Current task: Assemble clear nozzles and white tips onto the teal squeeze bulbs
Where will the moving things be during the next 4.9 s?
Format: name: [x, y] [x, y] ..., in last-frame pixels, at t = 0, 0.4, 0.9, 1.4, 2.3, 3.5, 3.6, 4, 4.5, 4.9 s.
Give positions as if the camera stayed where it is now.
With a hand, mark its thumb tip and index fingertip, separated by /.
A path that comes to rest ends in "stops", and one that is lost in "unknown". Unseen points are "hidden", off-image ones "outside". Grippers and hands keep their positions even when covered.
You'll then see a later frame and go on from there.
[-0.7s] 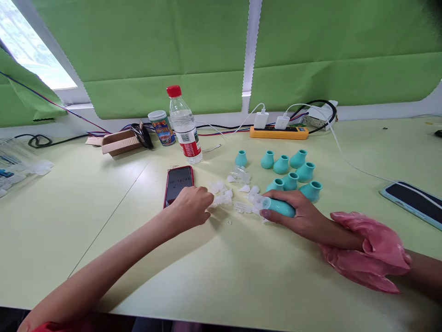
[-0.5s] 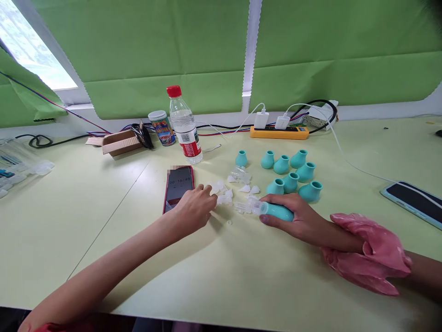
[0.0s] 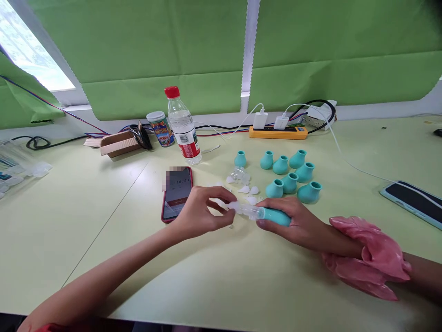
teal squeeze bulb with clear nozzle: [275, 217] [276, 218] [279, 220] [280, 218] [266, 173] stops
white cone tip: [234, 207] [242, 206] [246, 211] [247, 207] [270, 155] [274, 156] stops
left hand: [232, 212]/[237, 205] [244, 207]/[243, 205] [247, 214]/[246, 208] [251, 212]/[250, 205] [237, 220]/[241, 205] [227, 208]/[235, 203] [229, 207]/[236, 203] [234, 209]/[239, 208] [239, 211]/[235, 205] [239, 212]/[237, 195]
right hand: [258, 223]/[254, 216] [259, 223]/[255, 216] [262, 227]/[258, 223] [262, 224]/[256, 221] [266, 168]/[264, 158] [249, 216]/[244, 208] [249, 214]/[242, 209] [250, 212]/[243, 208] [247, 215]/[242, 208] [247, 215]/[242, 206]

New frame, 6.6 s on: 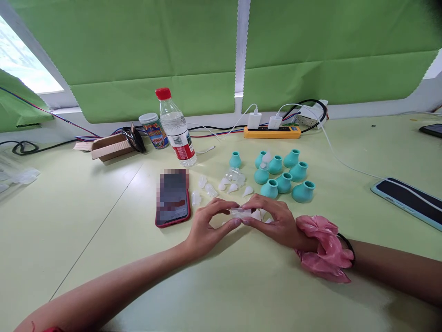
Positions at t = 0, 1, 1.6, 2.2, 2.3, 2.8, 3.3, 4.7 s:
teal squeeze bulb: [269, 189] [269, 189] [269, 189] [272, 196] [268, 203] [260, 216] [260, 221] [262, 214]
clear plastic nozzle: [241, 214] [237, 219] [232, 214] [234, 212] [235, 213] [237, 216] [238, 225] [239, 219]
left hand: [239, 221]/[239, 207] [241, 228]/[240, 217] [239, 224]/[230, 215] [239, 222]/[237, 206] [239, 223]/[238, 208] [241, 227]/[241, 213] [245, 234]/[246, 221] [221, 202]/[230, 184]
right hand: [245, 220]/[243, 212] [243, 226]/[243, 223] [258, 201]/[259, 180] [270, 204]/[268, 201] [266, 209]/[262, 204] [255, 219]/[248, 213] [254, 224]/[248, 220] [245, 229]/[248, 220]

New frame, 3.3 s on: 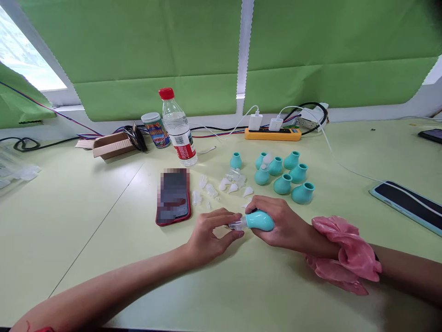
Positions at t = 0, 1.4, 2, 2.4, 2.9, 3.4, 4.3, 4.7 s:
teal squeeze bulb: [260, 220] [262, 214] [264, 206] [264, 208] [265, 212] [268, 211] [258, 235] [260, 229]
clear plastic nozzle: [238, 224] [239, 218] [241, 204] [243, 204] [244, 211] [247, 217] [243, 222] [259, 213]
white cone tip: [222, 187] [222, 187] [229, 197] [231, 201] [233, 210] [239, 217] [234, 212] [259, 200]
left hand: [245, 233]/[246, 221] [222, 201]/[230, 184] [230, 202]/[225, 191] [230, 208]/[229, 198] [235, 218]/[234, 207] [238, 226]/[238, 219] [238, 222]/[237, 201] [234, 222]/[236, 214]
right hand: [254, 223]/[248, 219] [245, 228]/[248, 219] [247, 213]/[248, 206] [248, 214]/[247, 204] [250, 219]/[248, 212] [252, 225]/[251, 217] [247, 238]/[247, 235] [256, 223]/[260, 219]

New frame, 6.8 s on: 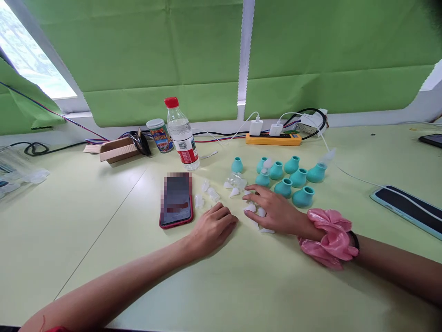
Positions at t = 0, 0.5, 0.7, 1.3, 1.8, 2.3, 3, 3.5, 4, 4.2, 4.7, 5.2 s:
clear plastic nozzle: [241, 184] [241, 188] [245, 197] [246, 200] [247, 200] [247, 204] [246, 204] [247, 204] [239, 213] [239, 211] [239, 216] [239, 217]
white cone tip: [235, 192] [233, 193] [231, 204] [231, 204] [231, 204] [231, 204] [231, 204] [231, 204] hidden hidden hidden hidden
left hand: [235, 222]/[237, 224] [233, 220]/[238, 221] [233, 220]/[236, 223] [230, 218]/[236, 216] [231, 216]/[236, 213] [230, 218]/[235, 214] [222, 211]/[227, 211] [233, 221]/[239, 217] [232, 216]/[233, 219] [230, 214]/[232, 218] [233, 218]/[235, 214] [234, 218]/[237, 216]
right hand: [247, 212]/[242, 201] [243, 208]/[235, 194] [245, 205]/[237, 191] [245, 205]/[240, 201] [247, 201]/[244, 202] [250, 206]/[243, 202] [250, 207]/[243, 203] [248, 207]/[242, 202] [246, 222]/[240, 221] [245, 219]/[242, 220] [243, 221]/[238, 208] [242, 222]/[238, 210]

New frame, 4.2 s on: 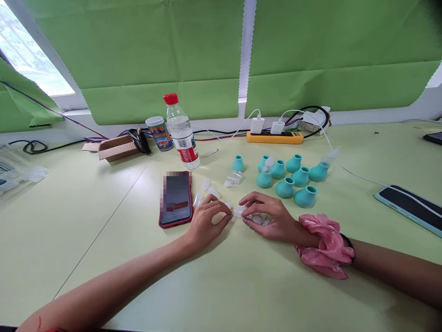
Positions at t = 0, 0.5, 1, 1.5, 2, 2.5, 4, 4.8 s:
clear plastic nozzle: [240, 211] [240, 216] [240, 218] [240, 217] [241, 218] stops
left hand: [231, 214]/[233, 218] [234, 218]/[236, 214] [235, 218]/[238, 216] [236, 219]/[239, 218] [236, 220]/[238, 218] [238, 221]/[240, 218] [240, 225]/[239, 217] [237, 226]/[242, 216]
right hand: [246, 219]/[243, 220] [245, 222]/[240, 208] [244, 222]/[239, 210] [243, 224]/[239, 208] [243, 225]/[239, 208] [243, 226]/[237, 216] stops

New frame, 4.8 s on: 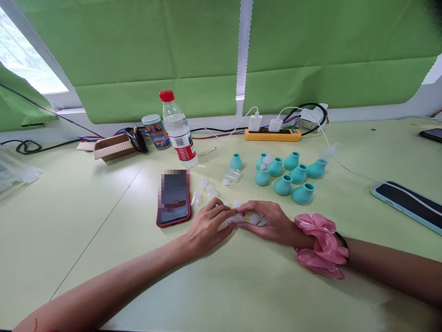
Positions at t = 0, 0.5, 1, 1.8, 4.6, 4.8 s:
clear plastic nozzle: [235, 218] [235, 217] [236, 218] [252, 192] [288, 172] [286, 171]
left hand: [235, 224]/[240, 214] [235, 223]/[239, 213] [236, 224]/[239, 214] [233, 225]/[240, 210] [234, 233]/[244, 228] [233, 231]/[243, 227]
right hand: [240, 226]/[238, 214] [241, 225]/[241, 213] [240, 226]/[238, 215] [257, 196]/[257, 191] [287, 177]/[286, 177] [286, 177]/[284, 176]

